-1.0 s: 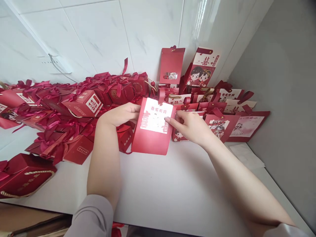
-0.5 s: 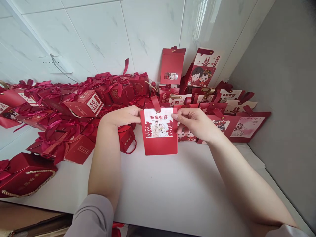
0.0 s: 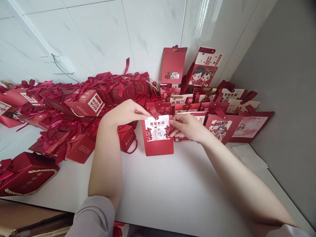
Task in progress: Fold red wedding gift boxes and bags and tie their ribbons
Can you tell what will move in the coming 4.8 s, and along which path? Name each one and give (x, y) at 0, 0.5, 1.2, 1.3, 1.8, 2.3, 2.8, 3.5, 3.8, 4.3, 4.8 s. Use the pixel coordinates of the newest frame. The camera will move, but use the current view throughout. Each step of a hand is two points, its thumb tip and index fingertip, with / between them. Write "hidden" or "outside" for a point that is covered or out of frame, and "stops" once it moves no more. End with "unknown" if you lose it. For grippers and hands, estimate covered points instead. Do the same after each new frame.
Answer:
left hand: (149, 119)/(152, 117) (155, 125)/(156, 124) (164, 129)/(157, 132) (164, 127)/(155, 131) (160, 129)/(157, 132) (160, 129)/(154, 131) (161, 130)/(158, 129) (160, 129)/(151, 128) (160, 130)/(153, 129) (161, 130)/(157, 129) (167, 117)/(155, 123)
right hand: (170, 122)/(174, 127) (169, 124)/(180, 130) (166, 118)/(169, 122) (166, 119)/(168, 121) (163, 130)/(166, 125) (166, 130)/(167, 127) (166, 131)/(167, 129) (164, 131)/(169, 128) (165, 131)/(168, 129) (168, 132)/(169, 129) (168, 129)/(169, 126)

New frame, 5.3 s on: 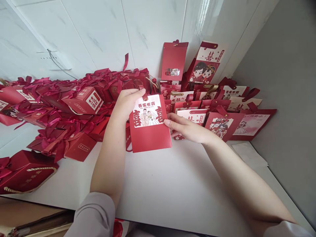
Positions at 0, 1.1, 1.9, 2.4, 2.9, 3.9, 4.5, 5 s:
red gift box with white wedding-couple card: (150, 123) hidden (160, 119) (156, 123) (160, 123) (156, 130) (158, 128) (160, 127)
left hand: (149, 88)/(147, 98) (145, 88)/(147, 91) (161, 126)/(163, 103) (158, 107)/(156, 117) (152, 119)/(148, 124) (155, 148)/(153, 153) (153, 141)/(150, 144) (154, 141)/(151, 144)

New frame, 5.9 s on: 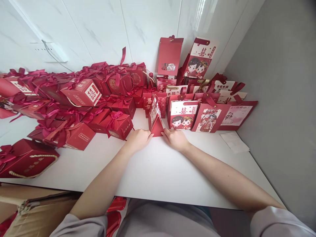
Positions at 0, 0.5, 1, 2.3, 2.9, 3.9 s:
red gift box with white wedding-couple card: (156, 120) (154, 118) (150, 118) (153, 123) (154, 125) (142, 115)
left hand: (153, 134)/(148, 140) (150, 134)/(143, 123) (135, 118)/(141, 118) (140, 118)/(147, 116) (139, 120)/(149, 117) (132, 115)/(140, 115)
right hand: (163, 133)/(166, 135) (157, 148)/(153, 144) (165, 130)/(167, 133) (164, 132)/(162, 130) (163, 139)/(161, 127) (167, 131)/(163, 129)

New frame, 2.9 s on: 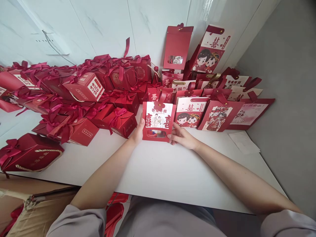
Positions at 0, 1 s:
red gift box with white wedding-couple card: (159, 122) (147, 112)
left hand: (143, 117)/(153, 113) (135, 110)/(144, 111)
right hand: (167, 136)/(165, 124) (172, 128)/(167, 126)

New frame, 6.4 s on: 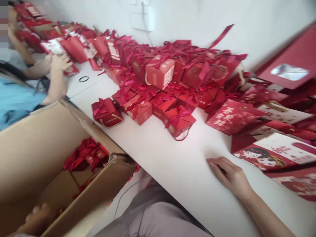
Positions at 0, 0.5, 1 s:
right hand: (215, 167)/(209, 163) (130, 196)/(116, 192) (110, 191)/(92, 193)

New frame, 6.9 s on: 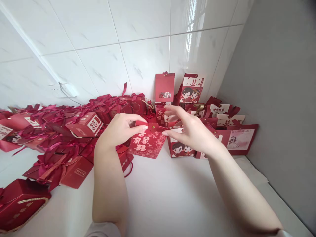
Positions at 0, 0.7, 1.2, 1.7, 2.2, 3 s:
red floral gift box with gold characters: (148, 140) (157, 163) (164, 150) (166, 144) (170, 138) (149, 142)
left hand: (146, 127)/(147, 126) (156, 141)/(159, 139) (159, 131)/(160, 126) (161, 125)/(160, 123) (157, 121)/(162, 129) (150, 144)/(148, 134)
right hand: (167, 131)/(164, 110) (175, 130)/(169, 128) (166, 126)/(166, 132) (168, 122)/(171, 127) (177, 110)/(177, 114) (153, 153)/(152, 137)

